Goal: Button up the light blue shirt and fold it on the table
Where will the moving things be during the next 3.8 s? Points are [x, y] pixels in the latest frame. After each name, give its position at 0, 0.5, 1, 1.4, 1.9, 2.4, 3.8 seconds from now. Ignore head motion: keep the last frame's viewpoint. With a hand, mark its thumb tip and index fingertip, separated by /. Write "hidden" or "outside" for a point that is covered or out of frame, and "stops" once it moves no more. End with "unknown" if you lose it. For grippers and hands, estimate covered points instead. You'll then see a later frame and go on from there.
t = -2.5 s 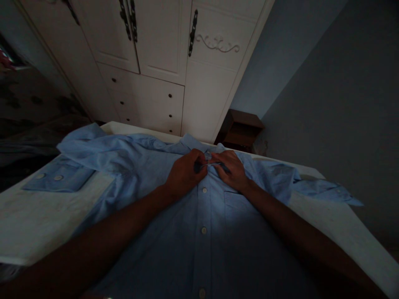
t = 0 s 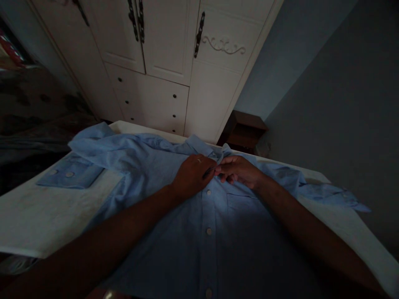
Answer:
light blue button-up shirt: [209, 222] [210, 222] [210, 221] [209, 221] [209, 221] [208, 221] [206, 214]
left hand: [212, 169]/[214, 169] [216, 170]/[212, 168] [211, 163]/[209, 168] [209, 164]/[205, 170] [208, 170]/[207, 175] [206, 169]/[208, 165] [208, 179]/[205, 161]
right hand: [216, 170]/[218, 170] [217, 169]/[218, 170] [216, 169]/[216, 169] [216, 169]/[216, 170] [210, 170]/[215, 171] [208, 169]/[216, 171] [220, 168]/[219, 170]

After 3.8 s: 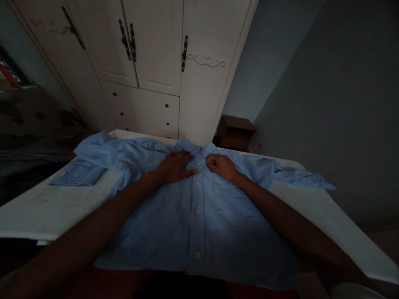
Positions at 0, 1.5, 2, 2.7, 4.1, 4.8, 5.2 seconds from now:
left hand: [197, 172]/[194, 158] [199, 153]/[200, 151] [200, 152]/[201, 149] [201, 154]/[202, 152] [202, 162]/[202, 155] [200, 156]/[201, 155] [197, 157]/[200, 157]
right hand: [208, 164]/[207, 166] [203, 156]/[203, 158] [206, 157]/[202, 156] [204, 159]/[202, 159] [202, 158]/[202, 157] [201, 158]/[200, 157] [201, 158]/[199, 155]

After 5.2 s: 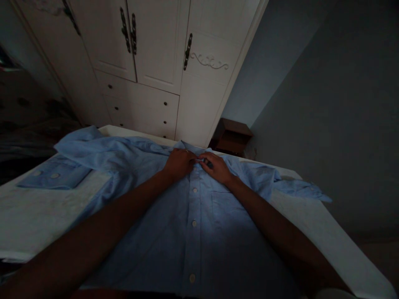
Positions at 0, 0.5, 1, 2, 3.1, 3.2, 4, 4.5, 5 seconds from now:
left hand: [196, 161]/[198, 161] [196, 160]/[200, 159] [195, 160]/[199, 161] [195, 153]/[197, 156] [196, 152]/[198, 155] [196, 152]/[198, 154] [193, 155]/[194, 157] stops

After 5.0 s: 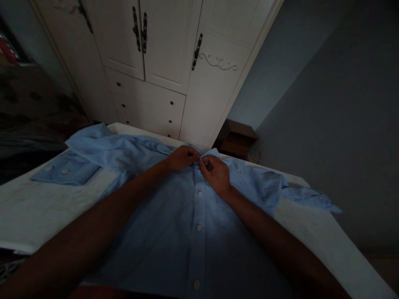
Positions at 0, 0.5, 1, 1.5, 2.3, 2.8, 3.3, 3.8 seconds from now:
left hand: [199, 157]/[199, 162] [199, 159]/[199, 160] [198, 159]/[197, 161] [198, 156]/[199, 159] [195, 145]/[195, 146] [202, 152]/[200, 141] [195, 153]/[191, 139] [187, 146]/[184, 145]
right hand: [201, 162]/[202, 164] [203, 163]/[203, 164] [201, 160]/[200, 160] [202, 158]/[202, 159] [212, 150]/[210, 152] [217, 150]/[217, 142] [216, 154]/[216, 150] [217, 157]/[215, 155]

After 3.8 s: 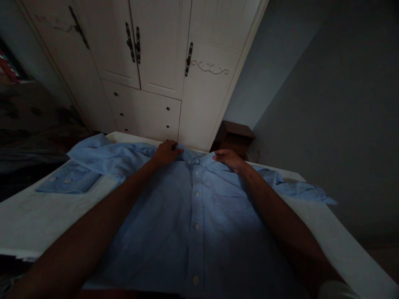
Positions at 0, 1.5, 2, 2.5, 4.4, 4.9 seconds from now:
light blue button-up shirt: [197, 218] [192, 208] [192, 209] [189, 212] [186, 203] [185, 200]
left hand: [182, 150]/[179, 149] [129, 138]/[119, 138] [165, 143]/[157, 138] [166, 134]/[160, 135] unknown
right hand: [212, 158]/[211, 156] [256, 164]/[255, 167] [234, 159]/[234, 158] [221, 155]/[224, 159] [337, 199]/[330, 196] [324, 206]/[311, 190]

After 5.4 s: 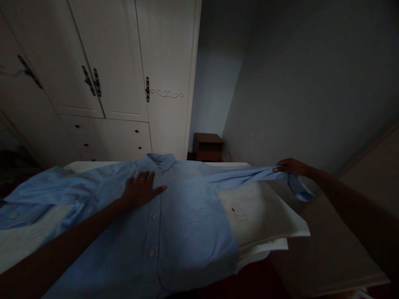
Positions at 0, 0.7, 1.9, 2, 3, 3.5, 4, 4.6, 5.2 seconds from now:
light blue button-up shirt: [154, 214] [153, 215] [158, 214] [160, 213] [166, 215] [168, 212] [165, 213] [161, 217] [161, 217]
left hand: [164, 187]/[153, 173] [164, 187]/[154, 174] [113, 173]/[114, 167] [103, 171]/[104, 166] [111, 158]/[104, 163] unknown
right hand: [273, 168]/[276, 171] [270, 190]/[266, 188] [225, 173]/[221, 169] [208, 169]/[205, 165] [207, 159]/[210, 166] [233, 178]/[238, 179] [232, 170]/[232, 172] [224, 207]/[224, 201] [226, 276]/[225, 265]

